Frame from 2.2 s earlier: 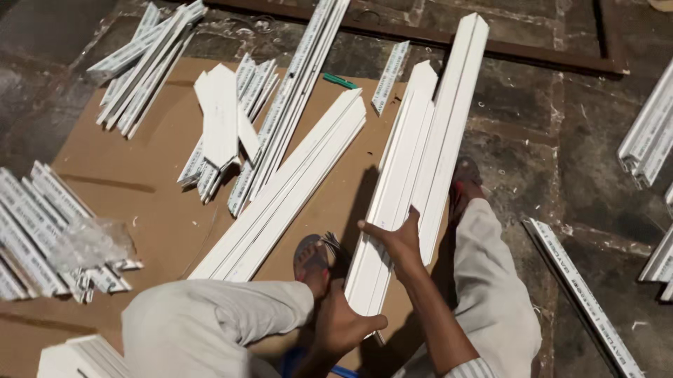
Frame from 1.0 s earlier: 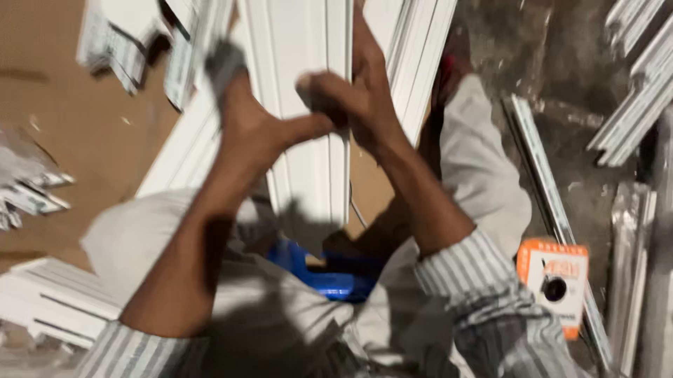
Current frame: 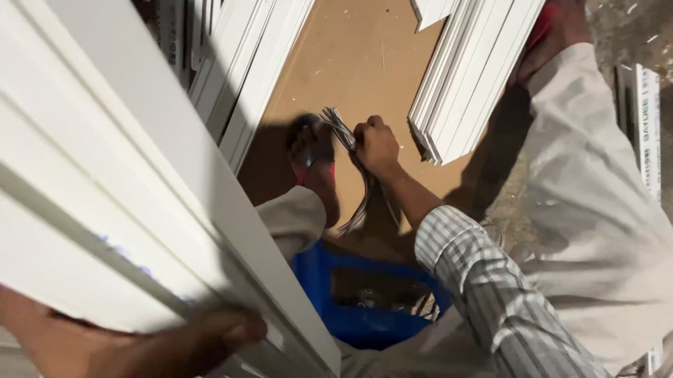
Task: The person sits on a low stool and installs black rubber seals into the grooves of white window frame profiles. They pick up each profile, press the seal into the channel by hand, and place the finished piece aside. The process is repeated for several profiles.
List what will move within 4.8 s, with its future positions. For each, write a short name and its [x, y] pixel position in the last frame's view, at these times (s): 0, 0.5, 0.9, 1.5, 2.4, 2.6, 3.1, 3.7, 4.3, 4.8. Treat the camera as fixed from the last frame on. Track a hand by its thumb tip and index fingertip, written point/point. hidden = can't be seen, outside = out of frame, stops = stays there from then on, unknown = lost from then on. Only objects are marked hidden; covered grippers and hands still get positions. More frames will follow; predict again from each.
white mitred window frame profile: [137, 158] [131, 165] [125, 221] [327, 275] [324, 213] [322, 205] [349, 213] [339, 224] [357, 208] [352, 233]
bunch of dark seal strips: [360, 168] [360, 169] [381, 181] [395, 253] [395, 242] [393, 222] [417, 246] [535, 259] [466, 241] [405, 239]
left hand: [230, 284]/[118, 230] [233, 282]/[147, 205] [266, 342]/[219, 228] [368, 370]/[352, 260] [357, 291]/[356, 211] [358, 291]/[344, 196] [382, 288]/[368, 207] [376, 281]/[362, 210] [386, 303]/[367, 209] [380, 322]/[371, 233]
right hand: [354, 142]/[353, 132] [352, 147]/[363, 147] [393, 170]/[395, 161] [391, 250]/[384, 235] [374, 253]/[369, 227] [388, 240]/[384, 217] [383, 245]/[388, 231] [538, 247]/[526, 234] [462, 235]/[454, 221] [377, 254]/[367, 230]

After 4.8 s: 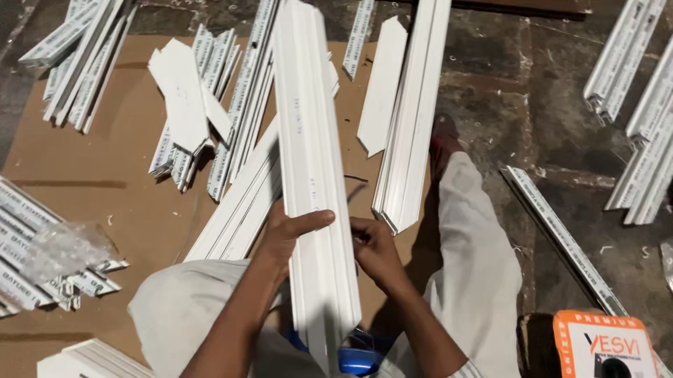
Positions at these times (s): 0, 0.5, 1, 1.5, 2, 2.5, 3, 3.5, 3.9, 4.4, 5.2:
white mitred window frame profile: [313, 178] [286, 172] [265, 168] [241, 174] [239, 177] [239, 171] [240, 173] [242, 177] [242, 178] [246, 181] [250, 180]
black rubber seal strip: hidden [404, 205] [403, 243] [393, 264] [393, 324] [377, 309] [366, 306] [362, 310] [366, 312] [364, 303] [346, 297]
left hand: [329, 218]/[327, 197] [310, 209]/[305, 184] [296, 198]/[277, 169] [267, 182]/[254, 162] [262, 183]/[242, 160] [261, 182]/[240, 159] [262, 184]/[238, 159] [260, 184]/[245, 162] [258, 185]/[246, 164] [262, 186]/[241, 165] [269, 187]/[251, 164]
right hand: [339, 235]/[333, 224] [399, 211]/[385, 203] [408, 228]/[389, 234] [397, 271]/[386, 268] [408, 308]/[381, 301] [379, 302]/[365, 289] [372, 301]/[363, 308] [363, 304]/[361, 305] [370, 299]/[368, 300] [363, 295]/[362, 301] [343, 292]/[346, 292]

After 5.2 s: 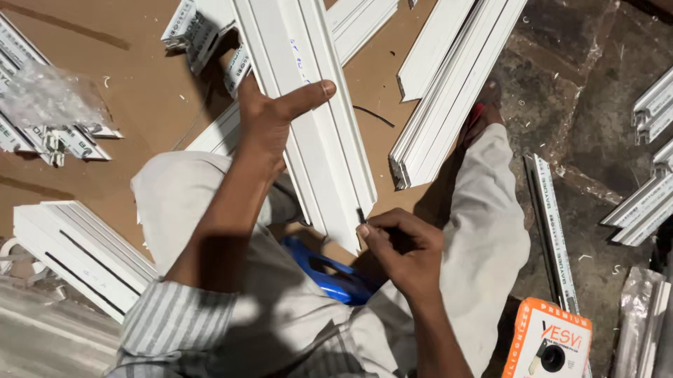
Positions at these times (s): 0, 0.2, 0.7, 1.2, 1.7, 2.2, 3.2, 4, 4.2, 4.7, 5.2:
white mitred window frame profile: [304, 79] [305, 80] [326, 85] [348, 69] [381, 91] [393, 108] [430, 110] [474, 138] [483, 167] [503, 169] [524, 190]
bunch of dark seal strips: hidden hidden hidden hidden hidden hidden hidden hidden [357, 166] [378, 214] [378, 214]
black rubber seal strip: [366, 233] [367, 231] [361, 239] [364, 222] [374, 192] [392, 161] [432, 123] [476, 156] [484, 183] [498, 186] [525, 204]
black rubber seal strip: hidden hidden hidden hidden hidden hidden hidden hidden [332, 131] [312, 123] [326, 153]
left hand: [327, 93]/[306, 62] [334, 92]/[298, 71] [355, 119]/[323, 88] [366, 129]/[350, 97] [391, 167]/[381, 125] [392, 182]/[388, 143] [398, 200]/[397, 157] [375, 160]/[377, 154] [352, 133]/[356, 131] [337, 127]/[337, 118] [349, 169]/[352, 160]
right hand: [364, 228]/[367, 228] [365, 228]/[369, 225] [354, 213]/[387, 159] [367, 130]/[365, 135] [409, 62]/[410, 95] outside/[450, 18] outside/[509, 27] [485, 120]/[502, 107] [492, 154]/[512, 139] [506, 161]/[527, 148] [555, 182]/[559, 176]

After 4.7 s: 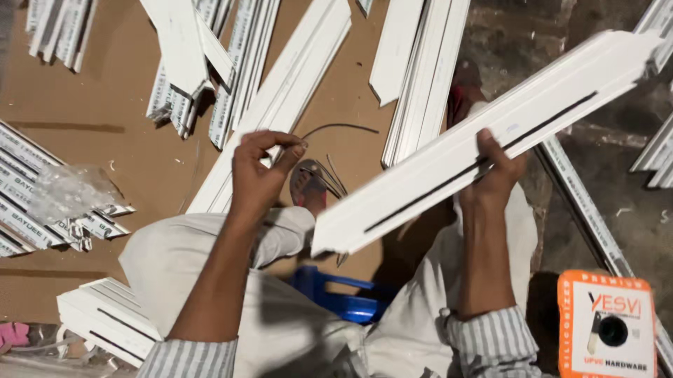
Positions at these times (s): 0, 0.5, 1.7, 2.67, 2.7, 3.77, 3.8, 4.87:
white mitred window frame profile: [484, 145] [517, 159] [511, 157] [510, 157] [510, 157] [491, 171] [492, 170] [432, 179]
black rubber seal strip: [484, 163] [521, 174] [518, 172] [517, 172] [517, 172] [498, 182] [498, 180] hidden
black rubber seal strip: [276, 153] [298, 177] [302, 184] [302, 184] [302, 184] [309, 187] [308, 187] hidden
left hand: [301, 150]/[298, 142] [324, 187]/[326, 177] [317, 195]/[321, 184] [318, 196]/[320, 186] [318, 196]/[320, 186] [332, 197]/[324, 190] [331, 197]/[323, 194] [341, 215]/[324, 213]
right hand: [482, 136]/[502, 117] [544, 143]/[548, 136] [536, 143]/[543, 135] [533, 144]/[541, 136] [534, 144]/[542, 135] [549, 151]/[541, 163] [549, 151]/[541, 163] [492, 161]/[486, 151]

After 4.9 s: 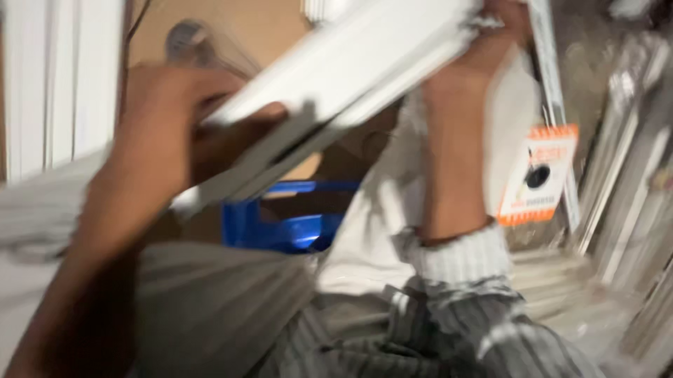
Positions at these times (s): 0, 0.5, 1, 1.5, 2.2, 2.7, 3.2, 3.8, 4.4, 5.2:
white mitred window frame profile: [405, 37] outside outside [444, 35] [425, 22] [445, 26] [442, 27] [437, 29] [441, 35] [437, 27]
black rubber seal strip: hidden [333, 12] [308, 9] [432, 39] [452, 37] [469, 42] [466, 42] [461, 42] [465, 47] [454, 49]
black rubber seal strip: hidden hidden hidden hidden [152, 243] [155, 238] [157, 243] [160, 245] [166, 248] [169, 220]
right hand: outside outside outside outside outside outside/[520, 3] outside/[521, 13] outside/[506, 17] outside/[519, 26] outside

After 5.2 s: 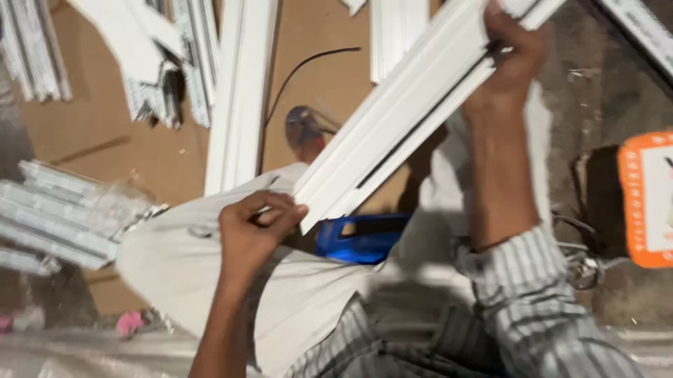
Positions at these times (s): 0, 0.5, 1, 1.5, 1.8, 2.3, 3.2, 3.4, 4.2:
white mitred window frame profile: [442, 68] [407, 68] [377, 78] [388, 99] [417, 80] [404, 86] [398, 79] [411, 64] [397, 65]
black rubber seal strip: [463, 79] [423, 78] [393, 91] [404, 100] [429, 81] [420, 88] [414, 85] [419, 72] [413, 74]
black rubber seal strip: [258, 218] [281, 212] [306, 205] [331, 198] [333, 193] [357, 146] [379, 92] [387, 65] [374, 69]
left hand: [299, 212]/[293, 211] [283, 230]/[267, 201] [322, 164]/[311, 139] [387, 66]/[368, 30] [360, 164]/[353, 110] [395, 77]/[385, 71] [404, 18]/[365, 85] [406, 80]/[366, 72] [387, 122]/[352, 105]
right hand: [499, 17]/[492, 14] [425, 29]/[421, 16] [385, 47]/[379, 37] [412, 34]/[396, 30] [437, 19]/[429, 10] [433, 23]/[417, 23] [409, 34]/[411, 13] [415, 25]/[421, 4] [422, 13]/[412, 8]

